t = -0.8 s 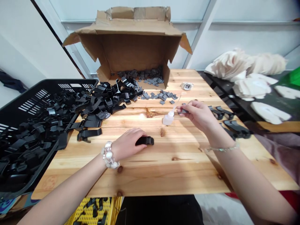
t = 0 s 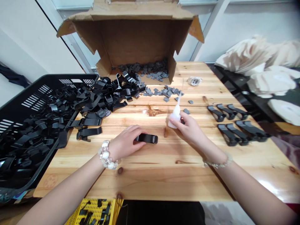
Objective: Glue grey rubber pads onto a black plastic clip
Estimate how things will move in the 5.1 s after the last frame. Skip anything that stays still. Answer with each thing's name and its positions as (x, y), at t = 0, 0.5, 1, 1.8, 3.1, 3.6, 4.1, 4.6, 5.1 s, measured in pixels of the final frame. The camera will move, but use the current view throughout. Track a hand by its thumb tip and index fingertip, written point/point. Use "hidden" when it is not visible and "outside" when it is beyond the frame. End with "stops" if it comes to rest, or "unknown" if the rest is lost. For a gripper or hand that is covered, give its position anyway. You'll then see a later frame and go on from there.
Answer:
white glue bottle: (175, 117) (179, 120) (194, 116) (195, 123) (190, 125) (189, 124) (189, 127) (194, 107) (185, 108)
black plastic clip: (147, 138) (149, 141) (150, 144) (153, 151) stops
left hand: (145, 142)/(148, 135) (148, 145)/(148, 136) (151, 145)/(149, 138) (152, 152)/(153, 139) (155, 169)/(152, 139) (155, 170)/(151, 139) (155, 169)/(152, 140) (155, 170)/(151, 140) (155, 167)/(152, 139)
right hand: (170, 119)/(173, 122) (177, 117)/(175, 118) (194, 109)/(197, 119) (185, 120)/(192, 120) (180, 124)/(187, 123) (180, 123)/(187, 123) (181, 126)/(188, 126) (201, 100)/(197, 110) (189, 108)/(186, 111)

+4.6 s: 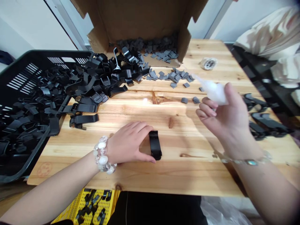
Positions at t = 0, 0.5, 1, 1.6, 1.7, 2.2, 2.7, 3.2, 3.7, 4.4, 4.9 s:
white glue bottle: (215, 92) (200, 94) (188, 101) (180, 106) stops
black plastic clip: (155, 145) (155, 144) (156, 145) (157, 147) (157, 147) (158, 152) stops
grey rubber pad: (184, 100) (184, 100) (190, 108) (198, 118) (193, 128) (162, 142) (158, 139) (157, 138) (157, 140) (159, 138) (160, 137)
left hand: (158, 164)/(153, 131) (158, 161)/(154, 130) (158, 162)/(156, 131) (159, 168)/(158, 132) (159, 167)/(159, 132) (157, 147)/(164, 139) (155, 137)/(154, 141) (153, 139)/(155, 139) (150, 137)/(157, 135) (154, 141)/(155, 140) (156, 147)/(161, 141)
right hand: (224, 83)/(215, 97) (204, 95)/(199, 99) (184, 106)/(185, 102) (185, 124)/(186, 119) (186, 133)/(181, 131) (162, 146)/(155, 125) (161, 138)/(159, 144) (162, 142)/(161, 139) (163, 144)/(161, 138) (166, 143)/(164, 140) (161, 144)/(160, 136)

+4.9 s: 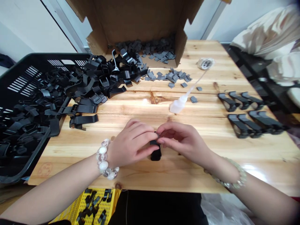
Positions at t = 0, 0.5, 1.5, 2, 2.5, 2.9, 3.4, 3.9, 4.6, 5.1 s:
left hand: (155, 146)/(159, 139) (159, 168)/(159, 129) (157, 159)/(159, 129) (158, 159)/(159, 130) (158, 159)/(159, 130) (159, 162)/(153, 134) (160, 160)/(154, 137) (160, 158)/(156, 142) (151, 134)/(154, 131) (154, 134)/(155, 134)
right hand: (159, 142)/(158, 135) (160, 130)/(160, 129) (157, 134)/(156, 134) (157, 134)/(156, 135) (156, 134)/(158, 135) (156, 134)/(158, 133) (159, 134)/(156, 135) (160, 132)/(157, 132) (158, 134)/(158, 133) (156, 134)/(154, 133)

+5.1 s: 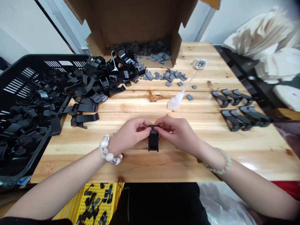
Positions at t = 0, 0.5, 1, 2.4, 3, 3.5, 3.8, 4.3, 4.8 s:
black plastic clip: (153, 139) (154, 139) (153, 129) (154, 134) (155, 136) (155, 131) (155, 131) (155, 131) (156, 128)
grey rubber pad: (153, 129) (153, 128) (149, 121) (148, 131) (148, 132) (151, 129) (151, 129) (150, 129) (151, 123)
left hand: (153, 129)/(154, 130) (153, 129)/(151, 129) (149, 123)/(145, 120) (153, 133)/(152, 136) (153, 135)/(154, 138) (153, 128)/(153, 128) (153, 128)/(153, 128) (153, 129)/(152, 128) (151, 130)/(155, 122)
right hand: (156, 129)/(154, 128) (157, 128)/(153, 127) (154, 130)/(152, 133) (154, 135)/(152, 139) (155, 138)/(148, 137) (154, 132)/(155, 138) (154, 132)/(154, 137) (154, 133)/(155, 137) (156, 126)/(159, 134)

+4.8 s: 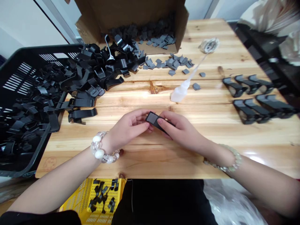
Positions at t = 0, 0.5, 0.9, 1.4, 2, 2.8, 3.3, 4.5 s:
black plastic clip: (158, 122) (158, 123) (161, 123) (163, 121) (163, 126) (162, 128) (162, 128) (162, 133)
grey rubber pad: (152, 117) (152, 117) (155, 119) (154, 119) (157, 125) (159, 126) (159, 126) (155, 123)
left hand: (152, 125)/(157, 116) (150, 124)/(155, 114) (154, 126)/(159, 113) (155, 127)/(157, 113) (158, 133)/(160, 122) (158, 135)/(163, 121) (155, 135)/(165, 119) (156, 124)/(156, 121)
right hand: (158, 120)/(161, 129) (157, 119)/(161, 129) (160, 118)/(163, 126) (160, 121)/(155, 116) (161, 122)/(158, 123) (169, 125)/(162, 130) (170, 127)/(166, 130) (156, 122)/(157, 122)

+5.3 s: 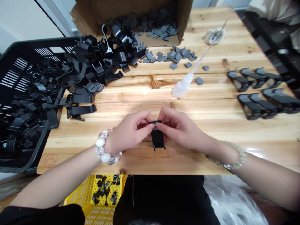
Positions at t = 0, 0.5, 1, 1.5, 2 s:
black plastic clip: (158, 136) (153, 125) (151, 126) (153, 126) (161, 111)
grey rubber pad: (156, 125) (153, 116) (152, 118) (152, 117) (155, 103)
left hand: (158, 127)/(151, 128) (154, 116)/(152, 114) (154, 118)/(151, 117) (154, 117)/(153, 117) (147, 109)/(147, 106)
right hand: (155, 127)/(163, 126) (157, 119)/(157, 115) (157, 120)/(157, 117) (157, 121)/(157, 117) (168, 113)/(163, 113)

